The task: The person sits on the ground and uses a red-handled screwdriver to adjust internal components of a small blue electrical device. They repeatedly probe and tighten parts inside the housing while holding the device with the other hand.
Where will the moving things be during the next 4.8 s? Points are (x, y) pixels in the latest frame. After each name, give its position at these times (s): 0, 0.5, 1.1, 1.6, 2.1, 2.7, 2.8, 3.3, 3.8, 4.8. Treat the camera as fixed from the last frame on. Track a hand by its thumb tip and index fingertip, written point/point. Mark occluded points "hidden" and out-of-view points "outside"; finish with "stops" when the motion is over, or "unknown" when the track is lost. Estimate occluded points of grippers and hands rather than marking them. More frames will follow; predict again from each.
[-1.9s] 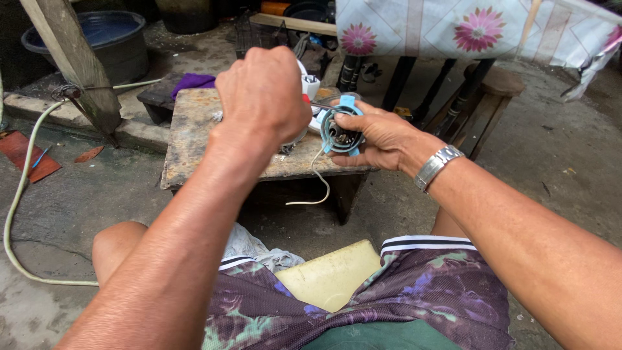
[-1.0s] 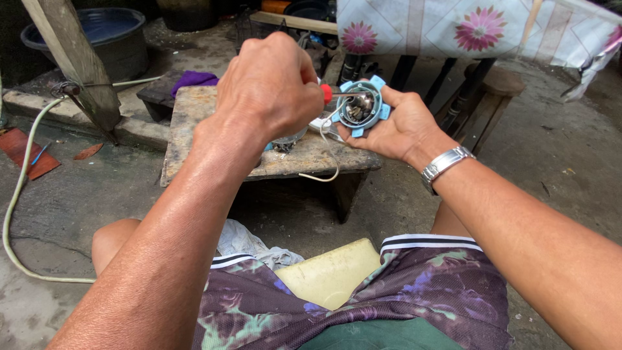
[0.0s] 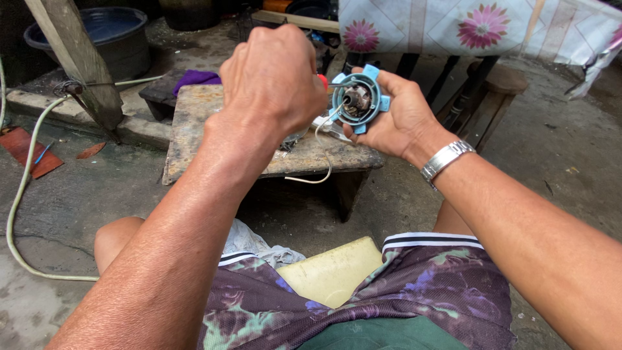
red-handled screwdriver: (324, 83) (317, 77) (324, 87) (325, 70) (322, 75) (304, 67) (317, 69) (317, 68) (320, 68) (337, 88)
blue round motor housing with white wire: (357, 99) (364, 97) (373, 86) (372, 88) (369, 89) (370, 88) (369, 87) (371, 83) (379, 79) (369, 88)
left hand: (302, 80)/(310, 80) (294, 74)/(300, 74) (300, 86)/(312, 81) (299, 72)/(305, 64) (294, 72)/(301, 67) (279, 68)/(287, 63) (284, 68)/(293, 63) (288, 65)/(296, 57) (302, 68)/(306, 58) (324, 65)/(318, 80)
right hand: (378, 70)/(353, 73) (394, 62)/(361, 67) (405, 51)/(368, 61) (394, 52)/(369, 63) (383, 55)/(364, 66) (382, 49)/(363, 61) (391, 43)/(366, 58) (384, 48)/(359, 63) (390, 66)/(364, 62) (375, 58)/(359, 76)

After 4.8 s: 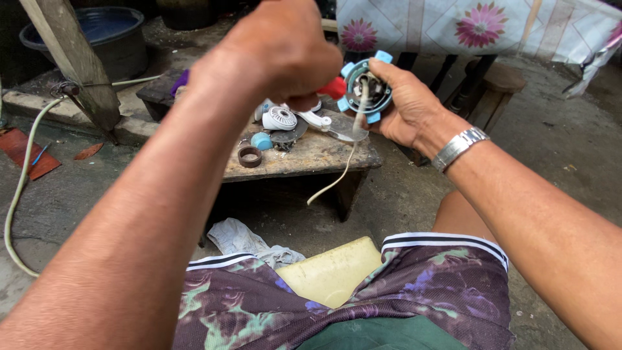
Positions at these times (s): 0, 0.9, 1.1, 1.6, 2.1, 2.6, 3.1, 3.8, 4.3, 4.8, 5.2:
red-handled screwdriver: (335, 87) (330, 73) (331, 85) (304, 87) (297, 71) (321, 75) (310, 75) (307, 55) (318, 53) (324, 45) (330, 52)
blue round motor housing with white wire: (367, 87) (373, 83) (366, 82) (369, 80) (373, 72) (368, 72) (373, 68) (385, 56) (390, 54) (395, 50) (390, 53)
left hand: (322, 64)/(316, 79) (311, 51)/(306, 66) (313, 58)/(308, 60) (294, 64)/(285, 79) (281, 52)/(281, 57) (302, 63)/(302, 57) (305, 64)/(301, 64) (286, 37)/(282, 55) (295, 37)/(294, 63) (295, 31)/(298, 46) (311, 38)/(315, 48)
right hand: (373, 58)/(357, 75) (389, 50)/(354, 68) (376, 46)/(356, 70) (379, 44)/(356, 68) (386, 41)/(356, 55) (379, 42)/(357, 56) (385, 32)/(352, 54) (415, 10)/(365, 42) (412, 15)/(373, 49) (414, 15)/(367, 43) (410, 17)/(366, 44)

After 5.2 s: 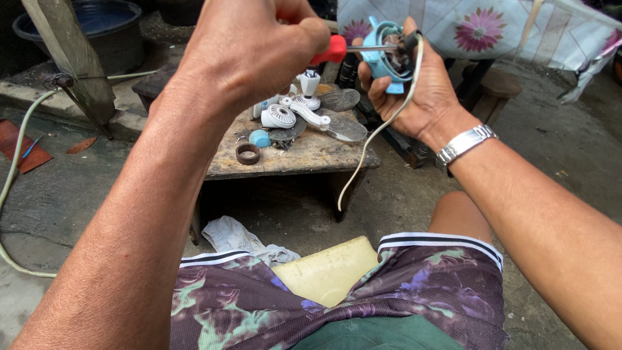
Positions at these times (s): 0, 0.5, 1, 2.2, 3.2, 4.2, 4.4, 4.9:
red-handled screwdriver: (334, 49) (332, 75) (333, 71) (343, 43) (341, 64) (290, 106) (298, 117) (294, 114)
blue round motor housing with white wire: (392, 53) (392, 56) (395, 55) (401, 52) (393, 65) (356, 102) (359, 104) (361, 99)
left hand: (316, 34)/(319, 45) (317, 64)/(326, 64) (309, 57)/(317, 73) (320, 46)/(334, 26) (321, 64)/(332, 45) (282, 113)/(285, 101) (286, 123)/(290, 111) (281, 118)/(286, 106)
right hand: (412, 19)/(368, 44) (413, 16)/(373, 44) (419, 16)/(382, 36) (425, 16)/(386, 37) (413, 30)/(366, 55) (382, 68)/(343, 79) (393, 64)/(348, 74) (396, 55)/(349, 67)

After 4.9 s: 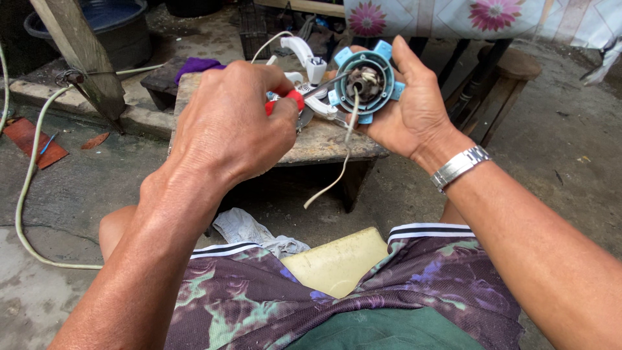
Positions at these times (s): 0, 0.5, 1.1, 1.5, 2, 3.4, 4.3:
red-handled screwdriver: (294, 100) (295, 97) (298, 88) (290, 61) (312, 22) (341, 33) (324, 31)
blue round motor housing with white wire: (364, 83) (371, 71) (375, 61) (377, 52) (364, 55) (360, 70) (349, 69)
left hand: (280, 104)/(286, 92) (278, 102)/(285, 89) (279, 94)/(285, 81) (301, 71)/(286, 73) (327, 53)/(315, 55) (332, 61)/(329, 60) (315, 60)/(319, 67)
right hand: (400, 34)/(351, 49) (385, 48)/(358, 48) (380, 82)/(361, 47) (389, 51)/(364, 34) (380, 39)/(359, 33) (347, 56)/(337, 61) (342, 55)/(331, 59)

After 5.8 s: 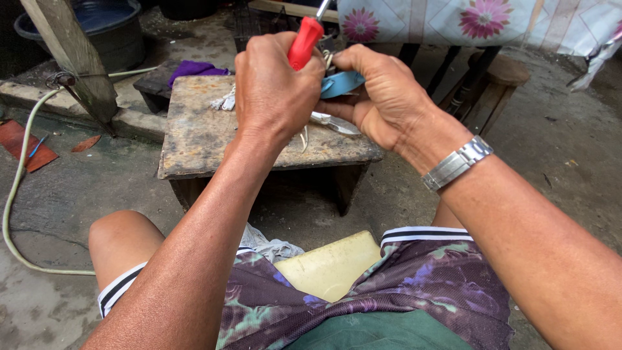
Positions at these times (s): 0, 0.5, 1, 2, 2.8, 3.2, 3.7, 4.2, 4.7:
red-handled screwdriver: (308, 33) (308, 30) (306, 31) (312, 38) (297, 29) (295, 43) (319, 40) (313, 38) (309, 27)
blue round motor housing with white wire: (339, 76) (338, 76) (339, 79) (350, 67) (350, 65) (351, 71) (349, 71) (347, 75) (346, 68)
left hand: (307, 56)/(310, 66) (309, 55)/(311, 60) (311, 52)/(311, 61) (337, 70)/(323, 61) (328, 50)/(324, 56) (321, 65)/(319, 75) (335, 78)/(315, 53) (325, 65)/(315, 58) (320, 55)/(313, 50)
right hand: (338, 57)/(331, 63) (339, 54)/(330, 62) (343, 60)/(329, 65) (359, 60)/(347, 48) (364, 61)/(343, 48) (359, 81)/(339, 62) (362, 88)/(340, 44) (397, 31)/(329, 62) (386, 36)/(329, 70)

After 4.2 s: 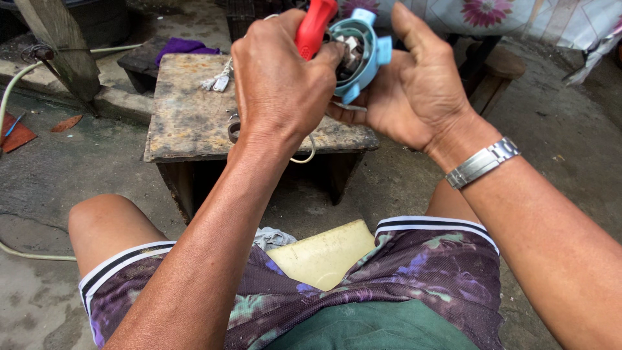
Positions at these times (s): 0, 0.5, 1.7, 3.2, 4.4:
red-handled screwdriver: (320, 14) (316, 1) (316, 42) (298, 67) (306, 50)
blue round motor housing with white wire: (354, 56) (352, 49) (348, 89) (361, 77) (366, 72)
left hand: (331, 45)/(320, 37) (326, 33)/(318, 27) (330, 76)/(317, 83) (304, 70)/(279, 61) (306, 68)/(284, 39)
right hand: (409, 10)/(335, 42) (396, 16)/(333, 51) (381, 50)/(323, 75) (370, 64)/(354, 56) (367, 82)/(360, 73)

